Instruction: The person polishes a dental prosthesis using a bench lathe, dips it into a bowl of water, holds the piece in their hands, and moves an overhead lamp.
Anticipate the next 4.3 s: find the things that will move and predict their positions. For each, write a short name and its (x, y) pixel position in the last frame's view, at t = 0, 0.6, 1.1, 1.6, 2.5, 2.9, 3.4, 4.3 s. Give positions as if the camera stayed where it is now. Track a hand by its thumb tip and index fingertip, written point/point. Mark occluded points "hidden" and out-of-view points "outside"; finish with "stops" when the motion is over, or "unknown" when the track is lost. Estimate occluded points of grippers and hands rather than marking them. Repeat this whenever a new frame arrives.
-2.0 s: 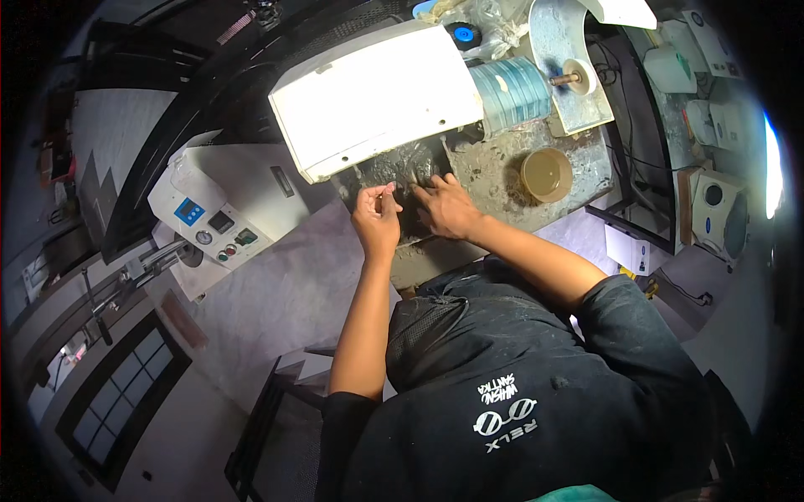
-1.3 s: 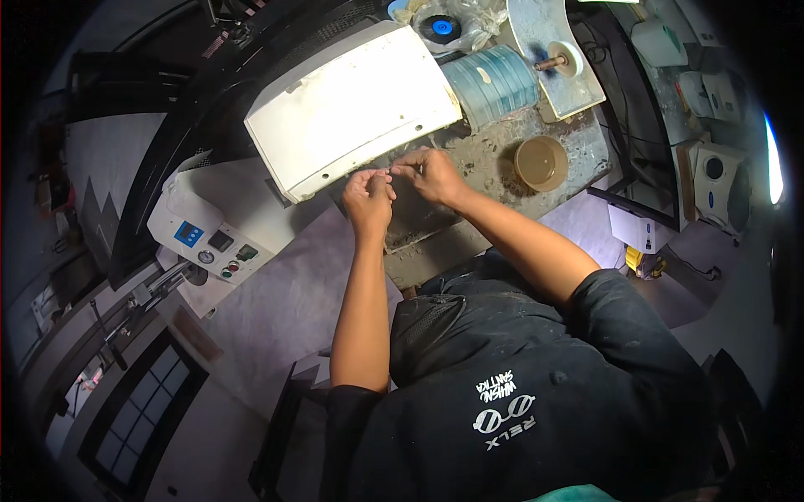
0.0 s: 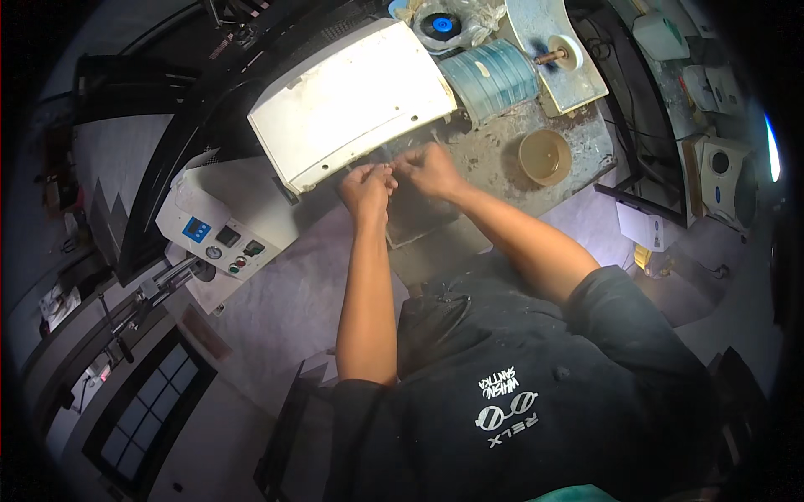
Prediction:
left hand: (383, 160)/(386, 161) (387, 178)/(386, 179) (387, 162)/(386, 161) stops
right hand: (398, 165)/(398, 162) (421, 193)/(404, 160) (401, 156)/(400, 155) stops

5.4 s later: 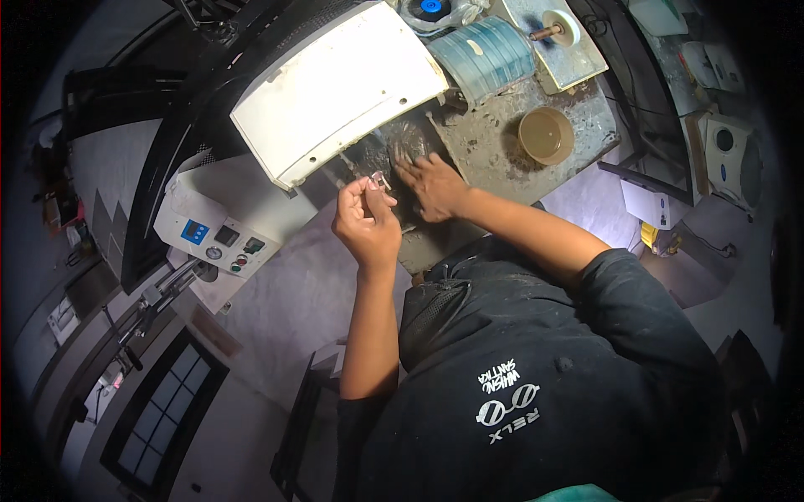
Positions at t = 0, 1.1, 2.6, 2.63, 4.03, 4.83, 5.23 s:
small pink dental prosthesis: (378, 179) (386, 155) (399, 176) (399, 177) (402, 162) (382, 153) (389, 151)
left hand: (372, 181)/(372, 179) (379, 150)/(379, 150) (392, 176)/(391, 175) (394, 178)/(393, 177) (399, 159)/(400, 159) (379, 152)/(376, 151) (384, 148)/(382, 149)
right hand: (421, 199)/(403, 162) (394, 146)/(392, 142) (423, 177)/(417, 166) (425, 179)/(418, 167) (427, 157)/(418, 144) (394, 148)/(397, 153) (393, 140)/(390, 145)

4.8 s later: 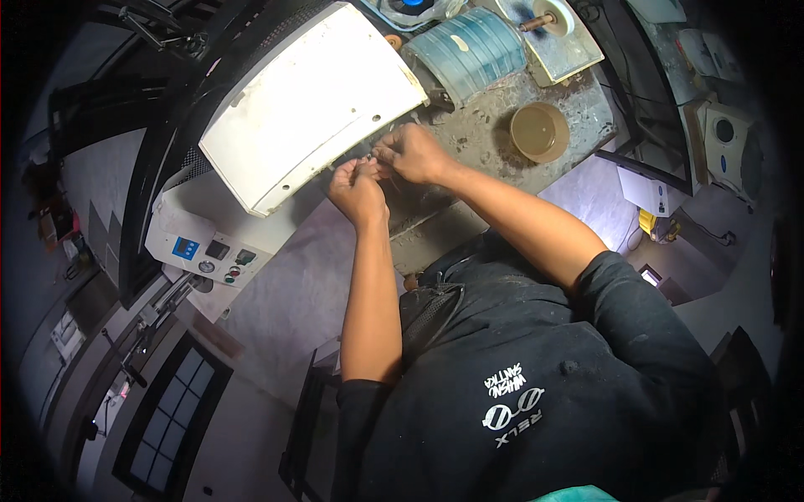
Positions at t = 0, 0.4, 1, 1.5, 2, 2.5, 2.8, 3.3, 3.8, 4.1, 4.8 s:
small pink dental prosthesis: (369, 157) (377, 155) (373, 151) (374, 153) (374, 151) (374, 188) (386, 210) (431, 231) (507, 286) (503, 279) (371, 200)
left hand: (366, 156)/(364, 155) (371, 152)/(369, 152) (370, 152)/(374, 150) (368, 150)/(372, 151) (370, 149)/(373, 148) (375, 190)/(374, 193) (386, 219)/(381, 221) (427, 246)/(421, 251) (497, 308)/(492, 316) (504, 298)/(488, 311) (370, 197)/(370, 200)
right hand: (381, 151)/(384, 157) (380, 143)/(378, 147) (381, 140)/(380, 146) (380, 143)/(376, 149) (381, 142)/(378, 147) (418, 198)/(410, 175) (444, 240)/(431, 201) (502, 142)/(496, 128) (518, 123)/(515, 116) (518, 118)/(515, 119) (422, 211)/(421, 191)

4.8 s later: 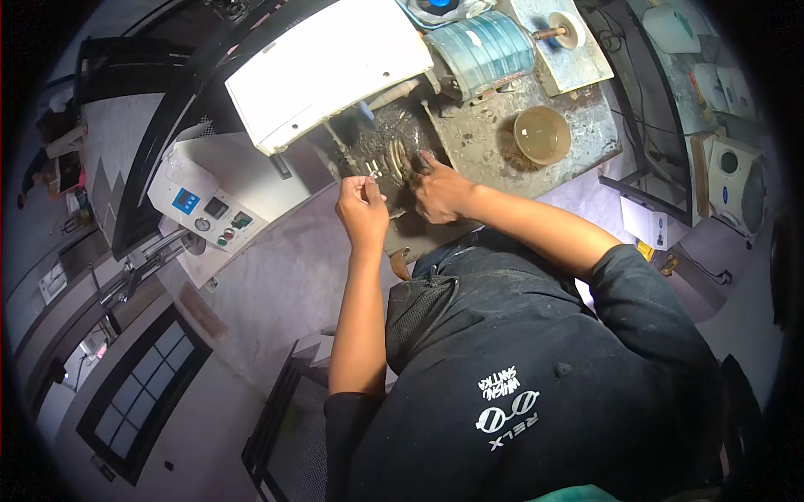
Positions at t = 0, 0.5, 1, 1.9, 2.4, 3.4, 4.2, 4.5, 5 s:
small pink dental prosthesis: (372, 179) (384, 164) (377, 138) (372, 153) (379, 150) (375, 147) (377, 148) (379, 141) (377, 142)
left hand: (371, 176)/(371, 179) (381, 163)/(380, 162) (373, 133)/(375, 136) (369, 155)/(368, 157) (375, 144)/(374, 145) (369, 148)/(368, 149) (374, 144)/(373, 144) stops
right hand: (420, 199)/(421, 181) (412, 167)/(392, 151) (385, 132)/(382, 130) (410, 207)/(417, 197) (397, 143)/(387, 136) (394, 152)/(395, 133) (397, 143)/(388, 133) (387, 132)/(383, 130) (386, 134)/(384, 132)

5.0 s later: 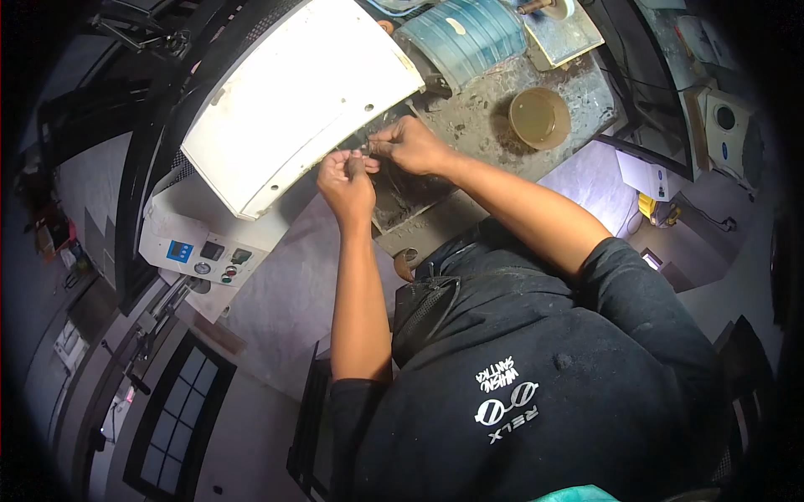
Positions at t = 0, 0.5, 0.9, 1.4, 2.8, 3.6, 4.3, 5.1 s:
small pink dental prosthesis: (364, 151) (363, 148) (362, 149) (368, 145) (365, 147) (379, 182) (377, 210) (406, 237)
left hand: (359, 147)/(358, 149) (358, 144)/(357, 147) (357, 146)/(356, 147) (363, 142)/(363, 144) (361, 146)/(361, 150) (378, 191)/(374, 193) (375, 216)/(374, 218) (399, 234)/(399, 241)
right hand: (373, 141)/(370, 138) (373, 141)/(368, 134) (373, 142)/(368, 139) (372, 136)/(367, 143) (373, 141)/(372, 148) (439, 225)/(417, 190) (512, 121)/(507, 109) (487, 108)/(487, 97)

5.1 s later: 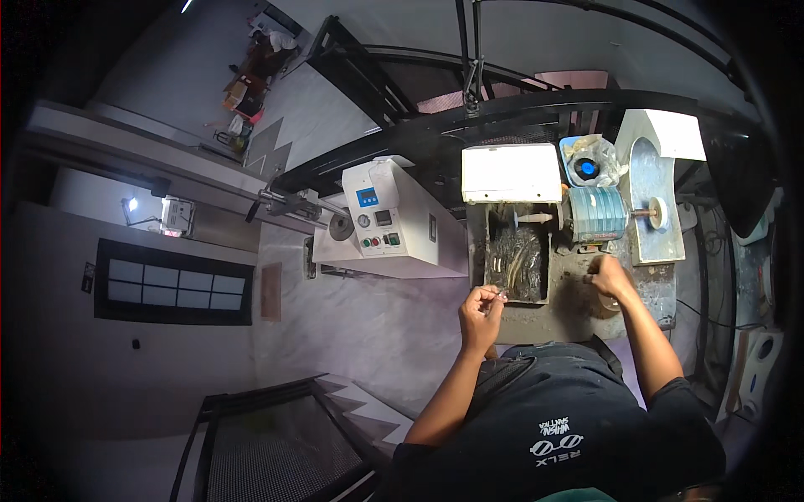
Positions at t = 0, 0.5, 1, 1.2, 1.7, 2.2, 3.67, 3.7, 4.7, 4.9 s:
small pink dental prosthesis: (501, 296) (506, 281) (530, 273) (574, 280) (592, 275) (601, 275) (587, 283) (587, 283) (628, 258) (636, 251)
left hand: (500, 291)/(496, 295) (503, 277)/(501, 280) (536, 274)/(530, 270) (573, 280)/(574, 273) (595, 277)/(593, 274) (598, 277)/(599, 270) (583, 287)/(582, 279) (583, 287)/(582, 279) (626, 257)/(627, 255) (635, 245)/(636, 245)
right hand: (589, 273)/(593, 267) (526, 277)/(519, 266) (575, 278)/(576, 272) (603, 285)/(603, 287) (602, 275)/(601, 277) (610, 275)/(614, 276) (595, 278)/(596, 282) (595, 278)/(596, 282) (635, 256)/(631, 257) (638, 248)/(635, 251)

